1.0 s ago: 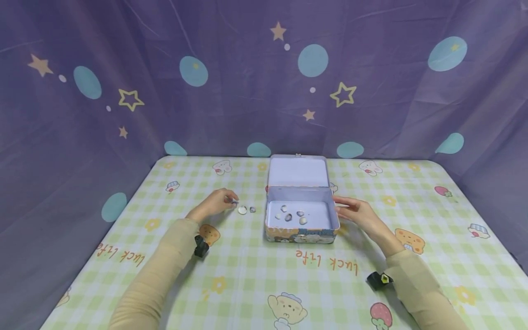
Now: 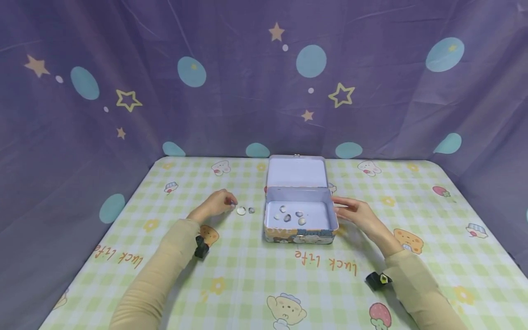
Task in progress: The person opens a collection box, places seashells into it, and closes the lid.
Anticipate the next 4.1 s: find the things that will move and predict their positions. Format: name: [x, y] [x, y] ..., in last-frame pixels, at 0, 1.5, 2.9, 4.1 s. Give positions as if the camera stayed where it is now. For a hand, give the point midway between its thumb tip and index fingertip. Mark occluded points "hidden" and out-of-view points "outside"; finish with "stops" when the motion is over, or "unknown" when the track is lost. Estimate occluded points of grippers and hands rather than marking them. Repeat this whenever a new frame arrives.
small gray seashell: [233, 204] [246, 185] [283, 181] [290, 200]
left hand: [229, 206] [242, 187] [278, 182] [287, 192]

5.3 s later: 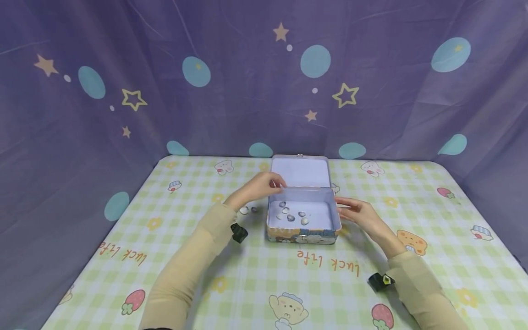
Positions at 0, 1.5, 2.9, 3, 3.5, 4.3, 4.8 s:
round white seashell: [244, 210] [244, 210] [245, 208] [245, 208] [244, 208] [247, 206] [249, 200]
left hand: [278, 189] [249, 200] [242, 209] [242, 210] [241, 211] [242, 206] [244, 201]

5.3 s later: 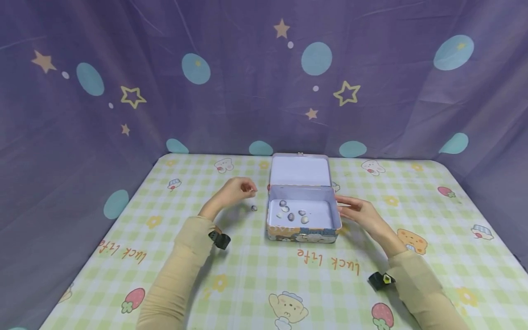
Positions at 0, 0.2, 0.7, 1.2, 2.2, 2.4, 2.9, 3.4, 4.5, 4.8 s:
round white seashell: [254, 192] [257, 190] [266, 189] [277, 193] [286, 210] [286, 212] [286, 223] stops
left hand: [249, 193] [252, 190] [262, 189] [274, 195] [280, 210] [280, 212] [281, 208] [276, 199] [254, 202] [252, 204]

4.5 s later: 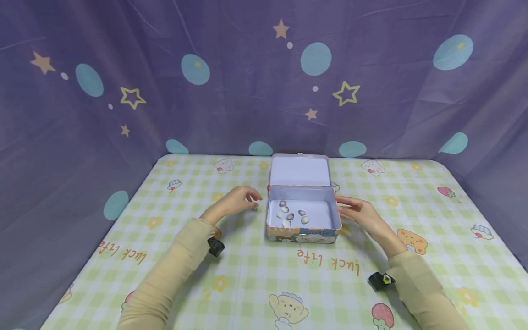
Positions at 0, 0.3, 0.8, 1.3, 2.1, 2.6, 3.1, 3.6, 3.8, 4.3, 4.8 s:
small gray and white seashell: [254, 208] [254, 208] [254, 208] [254, 208] [256, 208] [255, 205] [256, 197] [260, 191] [264, 189] [276, 188] [287, 189]
left hand: [253, 203] [252, 204] [251, 206] [251, 208] [251, 210] [251, 207] [252, 198] [258, 190] [261, 189] [273, 189] [283, 191]

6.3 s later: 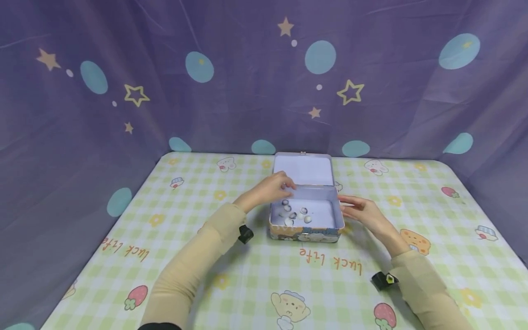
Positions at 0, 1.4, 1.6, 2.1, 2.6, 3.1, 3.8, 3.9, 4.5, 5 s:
left hand: [288, 192] [266, 162] [265, 161] [267, 165] [267, 166] [267, 164] [267, 163] [267, 162] [266, 162] [266, 167]
right hand: [333, 201] [334, 167] [333, 166] [329, 166] [329, 164] [331, 161] [333, 161] [333, 161] [335, 165] [336, 169]

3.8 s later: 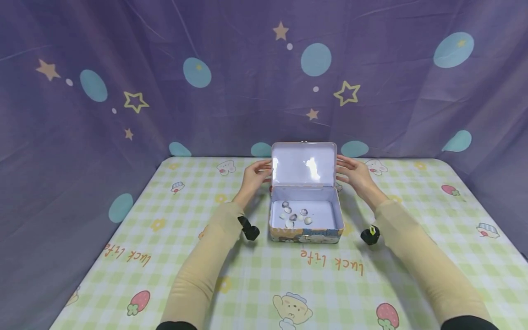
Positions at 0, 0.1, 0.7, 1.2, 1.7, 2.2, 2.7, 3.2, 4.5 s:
hinged tin box lid: [304, 164] [304, 164] [305, 165] [306, 168] [306, 173] [306, 178] [301, 184] [300, 190] [305, 203]
left hand: [266, 165] [266, 165] [265, 164] [264, 169] [264, 175] [264, 180] [263, 185] [263, 190] [263, 205]
right hand: [331, 162] [332, 162] [334, 165] [334, 169] [337, 169] [319, 176] [301, 185] [299, 195] [301, 228]

